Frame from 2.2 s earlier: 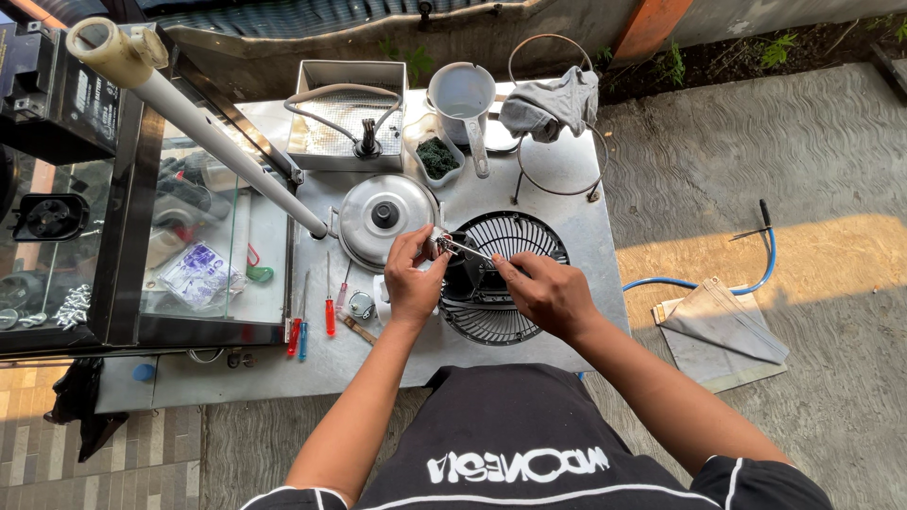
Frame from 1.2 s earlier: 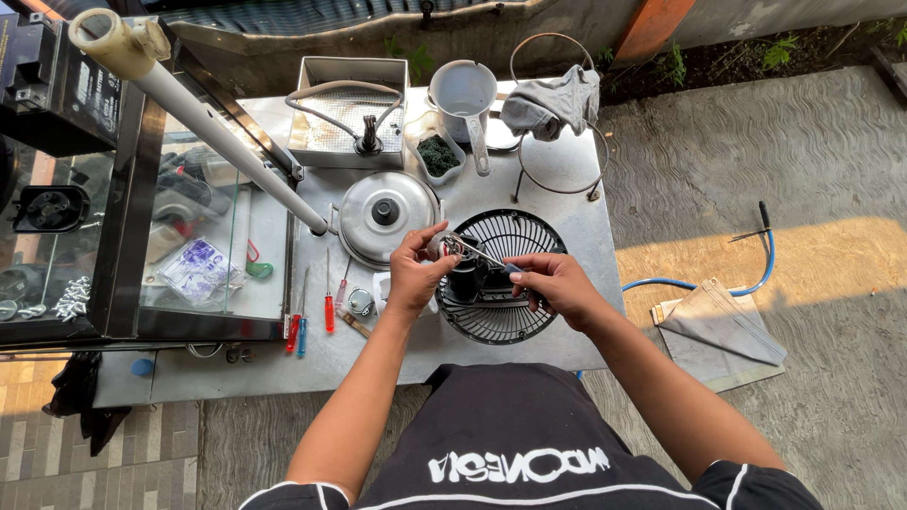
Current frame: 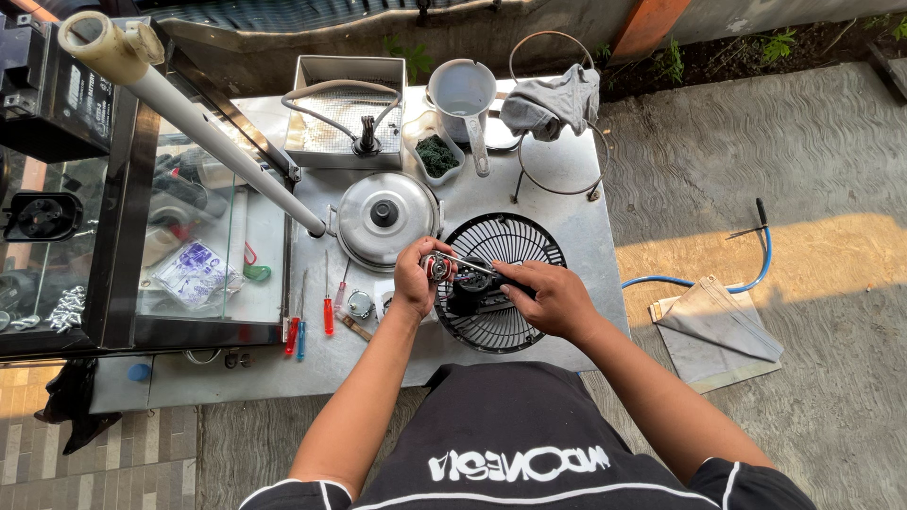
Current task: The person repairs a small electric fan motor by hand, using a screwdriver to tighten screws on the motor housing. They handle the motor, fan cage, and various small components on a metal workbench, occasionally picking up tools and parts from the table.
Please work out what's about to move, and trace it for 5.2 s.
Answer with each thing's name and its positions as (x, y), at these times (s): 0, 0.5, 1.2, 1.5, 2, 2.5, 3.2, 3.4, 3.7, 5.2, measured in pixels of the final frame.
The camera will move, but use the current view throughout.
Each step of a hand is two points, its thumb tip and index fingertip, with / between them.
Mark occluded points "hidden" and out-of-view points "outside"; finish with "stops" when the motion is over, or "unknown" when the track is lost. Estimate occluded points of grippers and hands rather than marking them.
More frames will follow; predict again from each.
dark-handled screwdriver: (499, 276) (488, 271) (488, 283) (500, 284) (531, 247) (536, 249) (575, 237) (597, 235) (595, 240) hidden
small metal fan motor: (438, 266) (438, 266) (440, 268) (443, 269) (474, 274) (499, 293) (533, 319) stops
black round fan cage: (500, 282) (500, 282) (500, 282) (500, 282) (500, 282) (511, 276) (527, 294) (525, 294) (535, 292) (530, 261)
left hand: (425, 243)/(445, 250) (429, 245)/(450, 254) (430, 247)/(446, 257) (434, 247)/(450, 257) (478, 265)/(477, 255) (534, 275)/(528, 263) (540, 308)/(540, 276) (544, 306)/(541, 277) (549, 280)/(542, 266) (427, 358)/(421, 356)
right hand: (505, 290)/(495, 265) (509, 289)/(491, 267) (497, 296)/(482, 280) (510, 297)/(496, 280) (526, 261)/(529, 262) (532, 261)/(535, 257) (571, 250)/(571, 244) (594, 246)/(594, 240) (597, 254)/(601, 240) (512, 257)/(504, 247)

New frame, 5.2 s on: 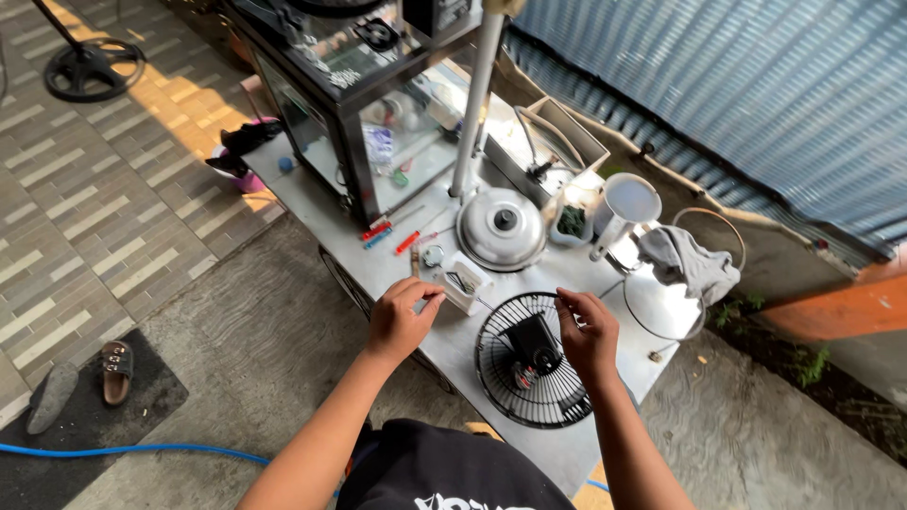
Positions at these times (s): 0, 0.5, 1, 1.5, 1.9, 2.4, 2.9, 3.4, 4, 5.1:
small metal fan motor: (523, 377) (523, 377) (523, 377) (523, 377) (523, 377) (523, 377) (523, 377) (523, 377) (523, 377) (542, 381)
left hand: (439, 296)/(438, 291) (340, 180)/(336, 172) (377, 60)/(376, 58) (390, 61)/(385, 59) (387, 55)/(387, 57) (385, 45)/(380, 45) (370, 10)/(367, 17) outside/(320, 5) (432, 261)/(444, 259) (554, 384)/(541, 368)
right hand: (557, 301)/(559, 290) (438, 190)/(437, 180) (406, 75)/(408, 66) (401, 69)/(409, 72) (399, 59)/(406, 63) (403, 51)/(412, 58) (409, 66)/(416, 76) (429, 107)/(432, 117) (449, 261)/(450, 263) (601, 377)/(603, 373)

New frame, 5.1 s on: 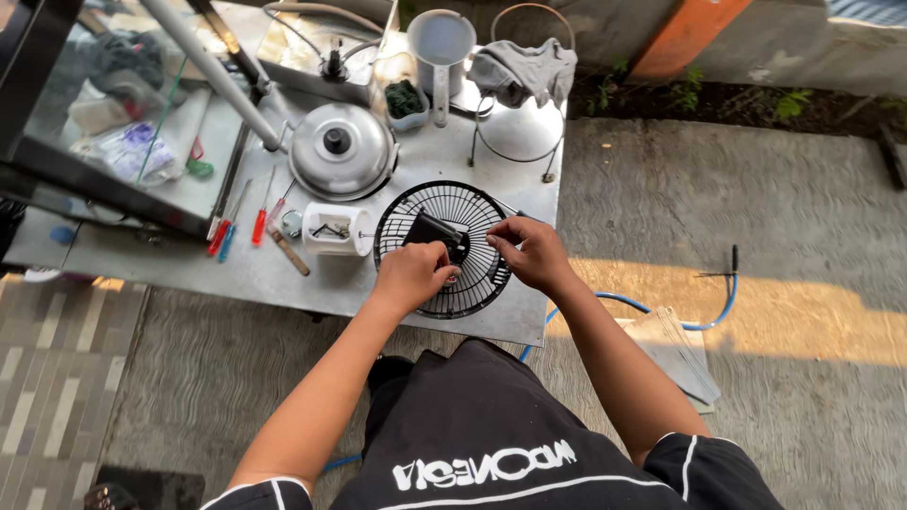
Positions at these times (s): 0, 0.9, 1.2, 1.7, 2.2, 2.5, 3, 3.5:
small metal fan motor: (449, 276) (451, 272) (443, 260) (428, 230) (428, 212) (432, 211) (430, 208) (447, 209)
left hand: (459, 272)/(440, 267) (457, 279)/(439, 265) (435, 241)/(442, 242) (407, 218)/(439, 211) (412, 197)/(441, 215) (416, 194)/(439, 209) (414, 193)/(434, 207) (431, 196)/(449, 210)
right hand: (489, 239)/(490, 234) (474, 241)/(477, 237) (477, 231)/(478, 226) (463, 225)/(464, 221) (447, 227)/(450, 220) (443, 228)/(449, 223) (441, 221)/(445, 215) (473, 215)/(476, 210)

